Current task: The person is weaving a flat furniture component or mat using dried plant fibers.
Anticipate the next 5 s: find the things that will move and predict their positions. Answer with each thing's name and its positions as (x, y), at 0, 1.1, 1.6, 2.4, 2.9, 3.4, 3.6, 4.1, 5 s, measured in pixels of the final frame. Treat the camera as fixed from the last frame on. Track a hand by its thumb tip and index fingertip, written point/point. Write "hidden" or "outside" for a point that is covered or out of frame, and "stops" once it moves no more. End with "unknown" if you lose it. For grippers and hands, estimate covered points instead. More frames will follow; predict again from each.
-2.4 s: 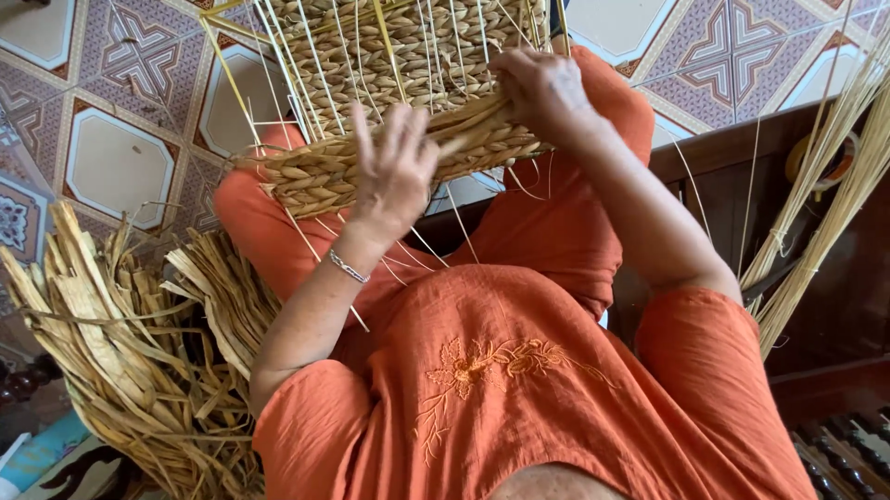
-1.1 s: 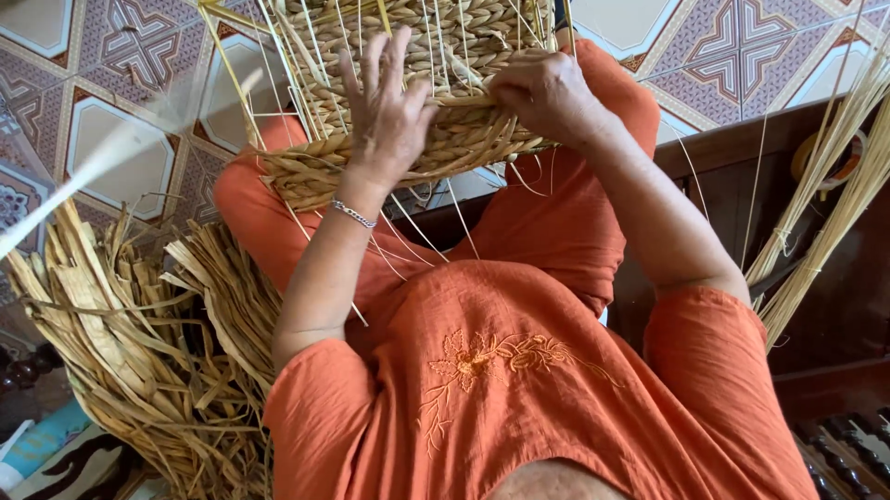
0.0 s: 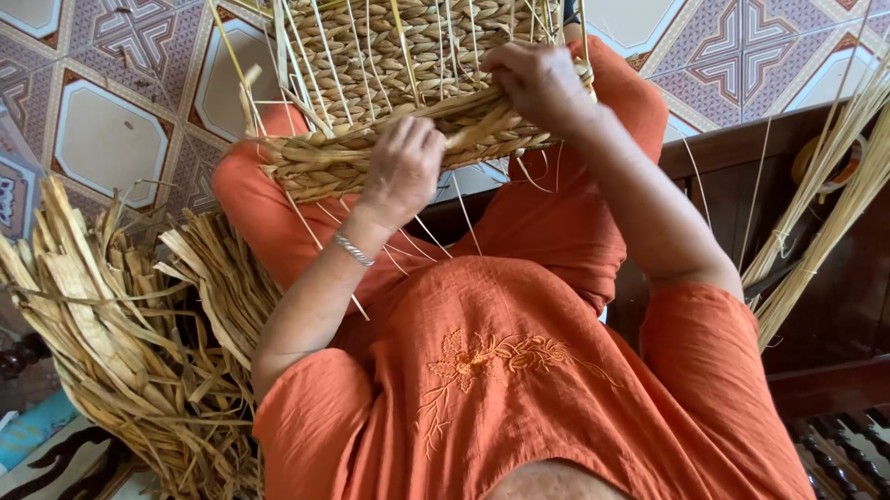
woven fiber basket on wire frame: (414, 81) (428, 80) (432, 80) (421, 76) (425, 75) (431, 81) (433, 82) (437, 83) (430, 86)
left hand: (437, 140)/(434, 138) (432, 97)/(465, 108) (442, 124)/(432, 88) (368, 132)/(338, 145) (459, 64)/(457, 73) (414, 117)/(443, 113) (395, 93)/(373, 41) (419, 111)/(415, 103) (447, 105)/(452, 96)
right hand: (494, 67)/(488, 64) (496, 76)/(495, 61) (501, 79)/(498, 86) (467, 106)/(460, 87) (487, 93)/(486, 90) (473, 71)/(478, 75) (480, 84)/(472, 92) (472, 71)/(486, 50) (473, 88)/(479, 92)

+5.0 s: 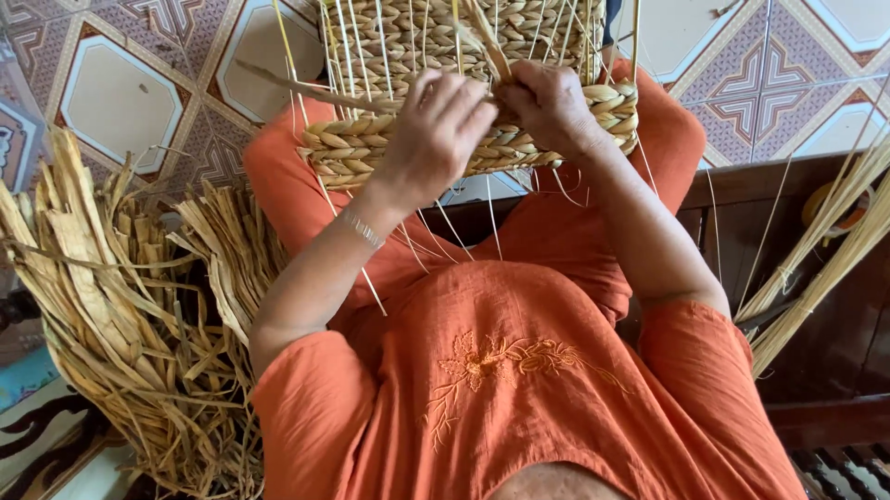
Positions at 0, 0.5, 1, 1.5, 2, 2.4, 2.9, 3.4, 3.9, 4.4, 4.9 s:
left hand: (482, 98)/(488, 90) (450, 74)/(469, 87) (456, 112)/(441, 73) (440, 184)/(422, 121) (381, 87)/(376, 63) (465, 56)/(461, 37) (465, 73)/(456, 76) (434, 100)/(433, 101) (349, 110)/(343, 109) (405, 154)/(399, 154) (442, 92)/(446, 97)
right hand: (503, 85)/(508, 90) (505, 89)/(508, 83) (502, 92)/(499, 96) (524, 63)/(561, 11) (491, 83)/(490, 86) (491, 65)/(496, 72) (489, 84)/(485, 65) (472, 96)/(477, 79) (472, 82)/(472, 74) (472, 95)/(463, 86) (473, 91)/(476, 96)

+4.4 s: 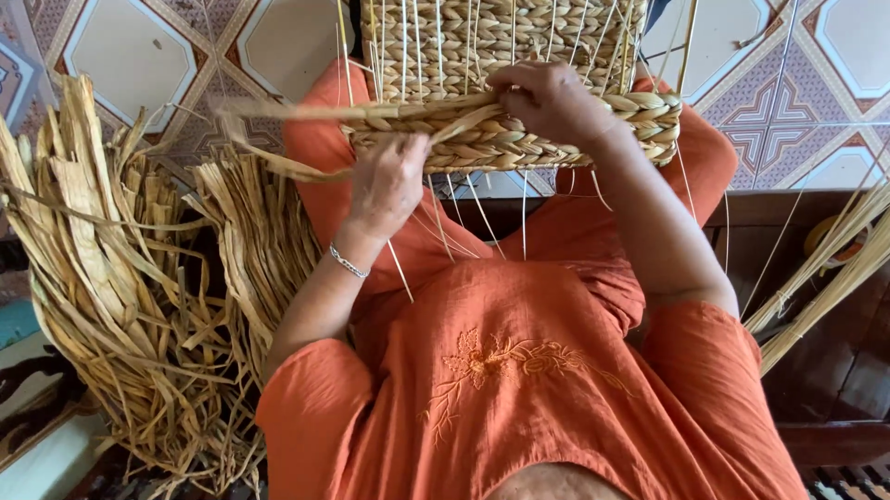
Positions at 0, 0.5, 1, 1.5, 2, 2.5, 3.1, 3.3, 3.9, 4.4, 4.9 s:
woven fiber basket on wire frame: (503, 72) (504, 75) (512, 73) (497, 93) (481, 102) (501, 95) (513, 86) (515, 83) (510, 74) (515, 73) (517, 76)
dried fiber strand: hidden hidden hidden hidden (225, 202) (279, 108) (365, 156) (362, 156) (429, 110) (373, 108) (465, 136)
left hand: (424, 145)/(418, 144) (468, 86)/(471, 92) (440, 106)/(467, 124) (425, 116)/(422, 110) (239, 190)/(216, 195) (267, 118)/(261, 109) (494, 95)/(491, 93) (479, 99)/(484, 93) (406, 56)/(400, 56) (478, 66)/(475, 65) (466, 129)/(450, 109)
right hand: (501, 93)/(493, 83) (501, 89)/(503, 93) (496, 79)/(490, 70) (493, 87)/(494, 85) (502, 106)/(502, 105) (517, 98)/(513, 97) (512, 106)/(517, 107) (514, 82)/(519, 74) (489, 95)/(482, 89) (508, 86)/(505, 79) (490, 94)/(491, 96)

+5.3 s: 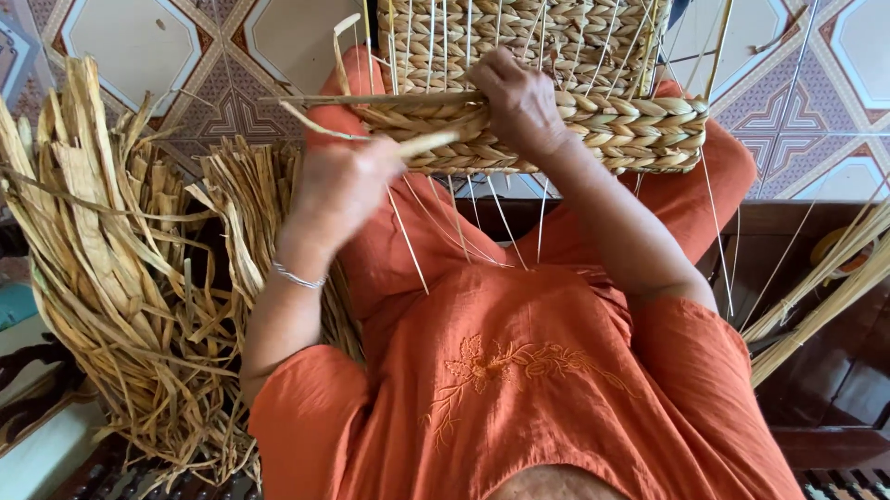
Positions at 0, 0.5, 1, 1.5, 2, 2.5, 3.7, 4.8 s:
dried fiber strand: (424, 143) (331, 42) (263, 17) (304, 88) (304, 96) (386, 100) (427, 144) (407, 26)
left hand: (393, 149)/(388, 159) (445, 92)/(446, 84) (422, 69)/(442, 78) (413, 99)/(407, 88) (422, 158)/(418, 141) (361, 74)/(350, 57) (406, 104)/(398, 96) (428, 89)/(431, 91)
right hand: (471, 90)/(475, 76) (487, 89)/(485, 87) (489, 81)/(488, 76) (468, 90)/(473, 101) (447, 88)/(447, 79) (453, 103)/(452, 101) (451, 100)/(460, 102) (461, 99)/(467, 98)

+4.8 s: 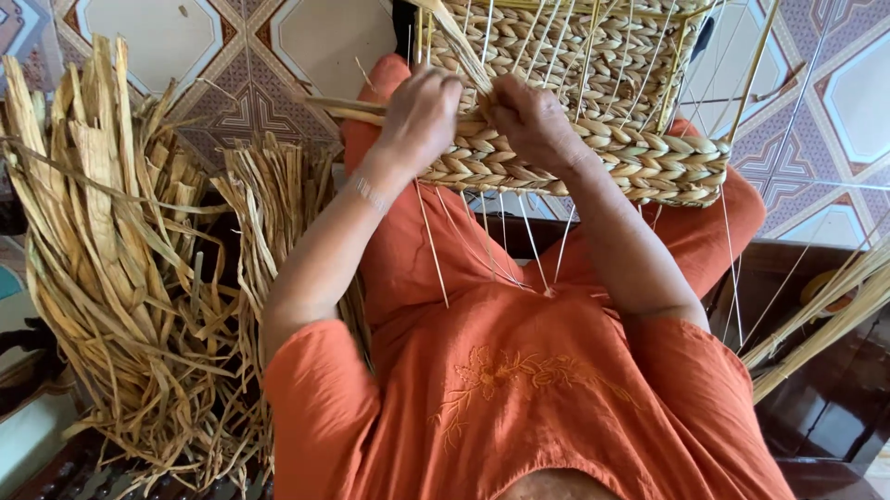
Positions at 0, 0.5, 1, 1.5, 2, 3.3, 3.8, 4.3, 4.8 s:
dried fiber strand: (445, 28) (374, 32) (317, 133) (355, 105) (337, 127) (420, 135) (327, 62) (431, 27) (423, 40)
left hand: (457, 92)/(460, 94) (427, 94)/(446, 111) (414, 111)/(399, 109) (400, 131)/(403, 131) (437, 99)/(437, 103) (410, 114)/(392, 106) (307, 87)/(290, 81) (430, 78)/(434, 79) (422, 59)/(421, 57)
right hand: (490, 104)/(494, 104) (477, 93)/(478, 85) (484, 90)/(485, 95) (457, 100)/(450, 97) (466, 108)/(468, 107) (446, 88)/(455, 80) (438, 102)/(438, 98) (443, 85)/(448, 83) (441, 102)/(446, 98)

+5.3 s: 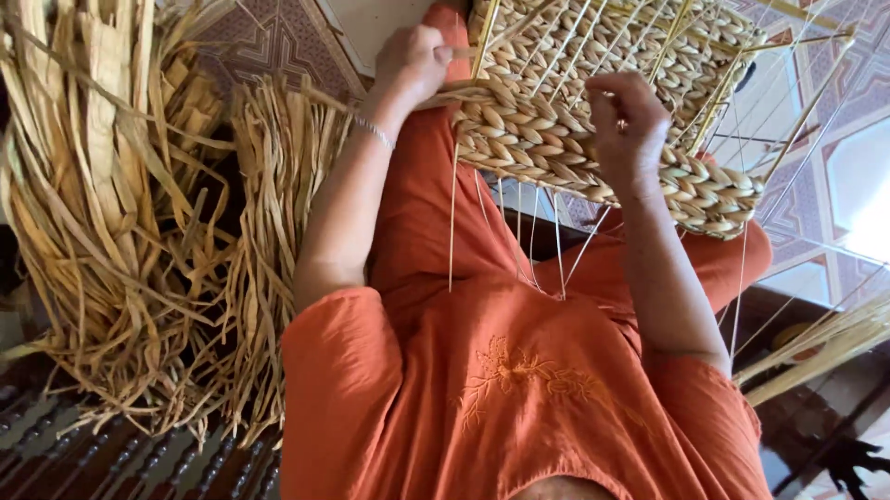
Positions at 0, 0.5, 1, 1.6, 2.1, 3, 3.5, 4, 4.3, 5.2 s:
woven fiber basket on wire frame: (612, 111) (618, 127) (610, 124) (626, 124) (653, 119) (654, 45) (648, 81) (791, 155) stops
dried fiber strand: (508, 35) (458, 86) (416, 69) (439, 8) outside outside (396, 9) (596, 136) stops
thin pale reed stick: hidden hidden hidden hidden hidden (788, 312) (846, 365) (807, 374) (788, 305) (738, 347)
black scissors: hidden hidden hidden hidden hidden (733, 389) (733, 389) (733, 389) (733, 389) (671, 350)
left hand: (451, 50)/(442, 61) (435, 62)/(437, 59) (354, 18)/(370, 29) (463, 33)/(449, 37) (434, 24)/(433, 26) outside (418, 17)/outside (630, 141)/(644, 139) (751, 203)/(749, 203) (754, 228)/(758, 236)
right hand: (591, 95)/(585, 87) (527, 74)/(529, 72) (616, 112)/(609, 108) (745, 188)/(759, 186) (752, 201)/(774, 192) (733, 310)/(739, 315) (811, 279)/(812, 282) (754, 307)/(758, 307) (691, 309)/(698, 313) (645, 357)/(662, 366)

